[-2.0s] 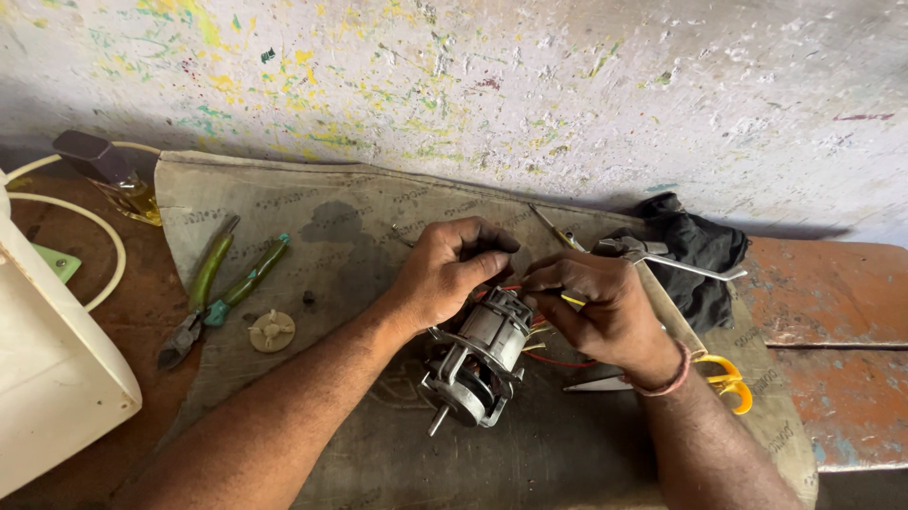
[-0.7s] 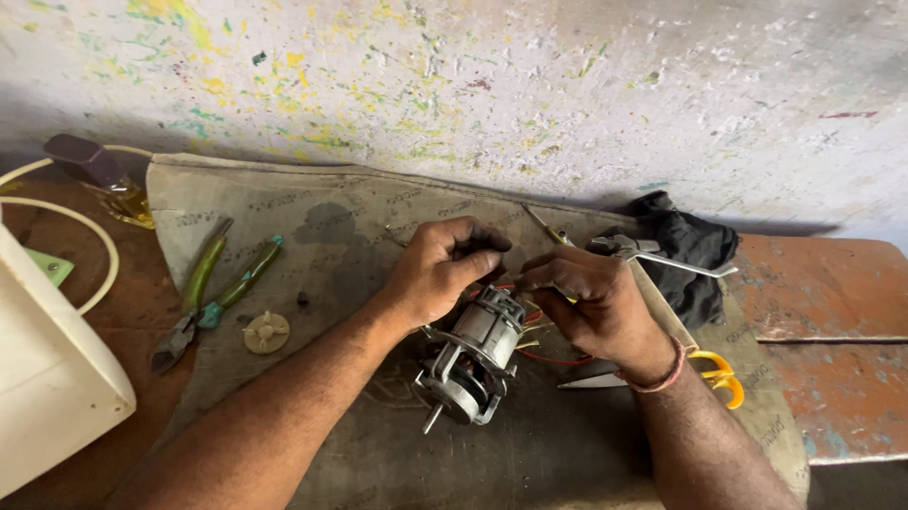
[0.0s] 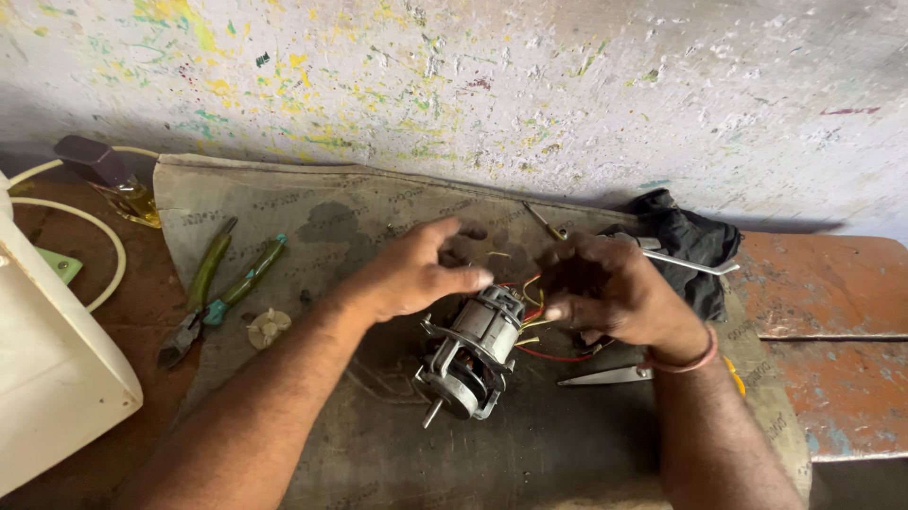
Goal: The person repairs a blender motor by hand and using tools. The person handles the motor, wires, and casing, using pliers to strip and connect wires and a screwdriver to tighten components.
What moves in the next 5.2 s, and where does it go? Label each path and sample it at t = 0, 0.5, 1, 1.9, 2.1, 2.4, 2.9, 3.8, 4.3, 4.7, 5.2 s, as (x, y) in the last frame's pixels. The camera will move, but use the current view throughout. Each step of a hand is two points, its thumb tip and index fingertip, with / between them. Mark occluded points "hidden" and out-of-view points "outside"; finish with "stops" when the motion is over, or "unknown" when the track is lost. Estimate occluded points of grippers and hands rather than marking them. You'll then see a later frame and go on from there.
metal blender motor with wire leads: (474, 354) (474, 349) (530, 344) (513, 342) (519, 356) (511, 357) (517, 357) (520, 350) (519, 342) (521, 338) (517, 346)
left hand: (488, 283)/(487, 241) (493, 313)/(481, 285) (518, 310)/(494, 281) (467, 267)/(463, 257) (468, 272)/(473, 261) (461, 272)/(465, 265) (463, 279)/(461, 270) (462, 276)/(461, 272) (461, 272)/(464, 277) stops
right hand: (548, 313)/(543, 279) (525, 364)/(533, 351) (523, 368)/(516, 294) (530, 315)/(538, 254) (507, 283)/(495, 243) (480, 278)/(470, 259) (492, 270)/(481, 261) (496, 242)/(483, 232) (520, 273)/(505, 262) (511, 268)/(501, 259) (495, 266)/(491, 258)

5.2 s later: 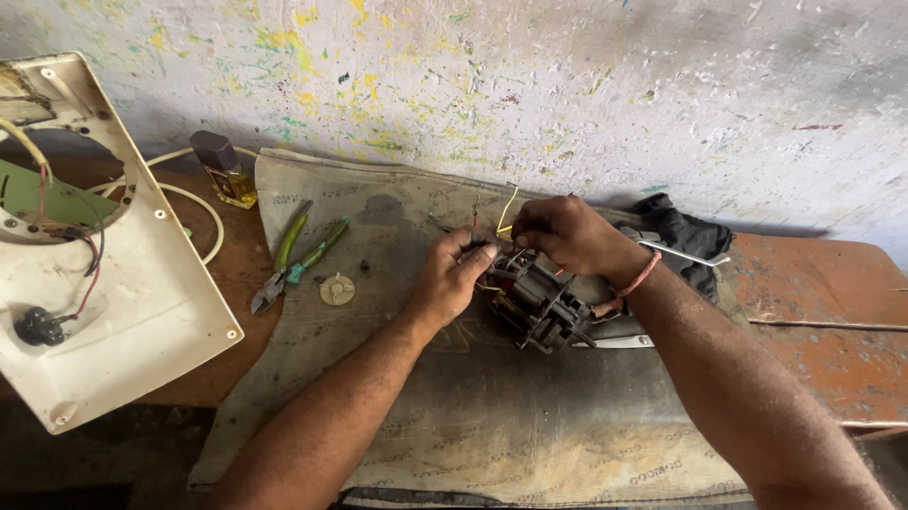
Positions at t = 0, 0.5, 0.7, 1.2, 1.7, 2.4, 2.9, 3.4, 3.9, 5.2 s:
left hand: (492, 250)/(495, 254) (488, 250)/(493, 251) (485, 248)/(490, 251) (487, 250)/(490, 252) (486, 249)/(490, 252) (495, 256)/(495, 254) (500, 272)/(506, 261) (500, 276)/(507, 264) (501, 276)/(507, 265) (492, 254)/(498, 253)
right hand: (519, 241)/(515, 236) (517, 247)/(521, 237) (516, 249)/(519, 240) (526, 256)/(515, 246) (518, 285)/(517, 263) (528, 284)/(517, 250) (527, 246)/(514, 240) (523, 231)/(513, 236) (517, 241)/(512, 238) (517, 247)/(511, 243)

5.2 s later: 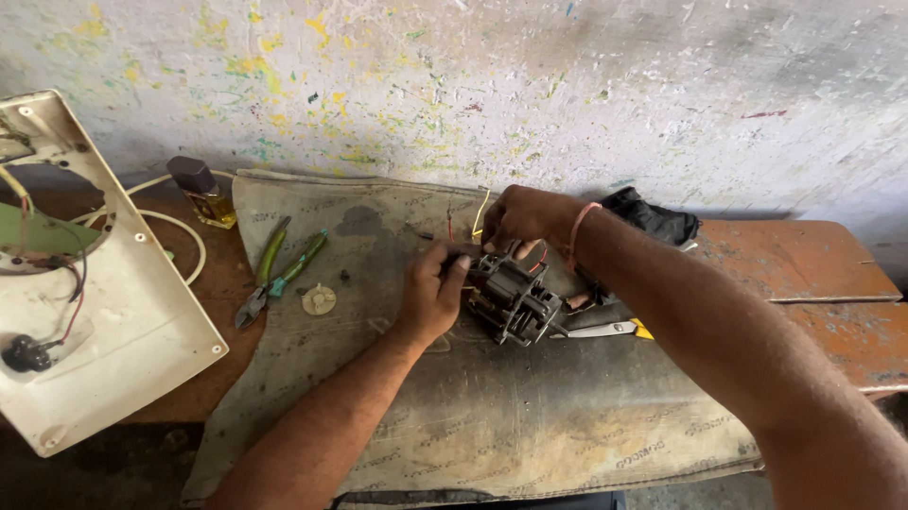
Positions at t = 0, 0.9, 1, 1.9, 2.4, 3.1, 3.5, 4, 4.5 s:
left hand: (466, 257)/(472, 255) (469, 259)/(459, 264) (468, 257)/(459, 263) (474, 255)/(470, 264) (476, 255)/(475, 261) (469, 255)/(468, 260) (470, 256)/(465, 267) stops

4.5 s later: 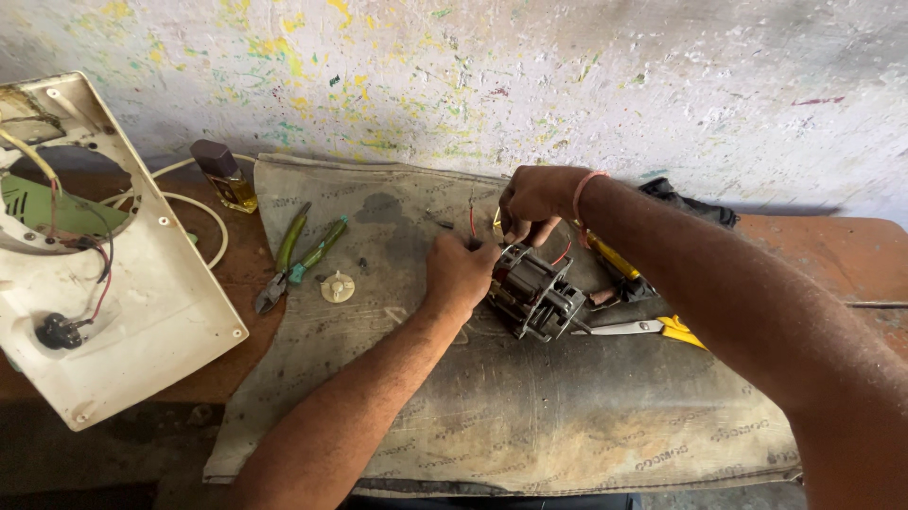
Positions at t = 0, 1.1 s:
left hand: (492, 247)/(486, 266) (500, 243)/(499, 244)

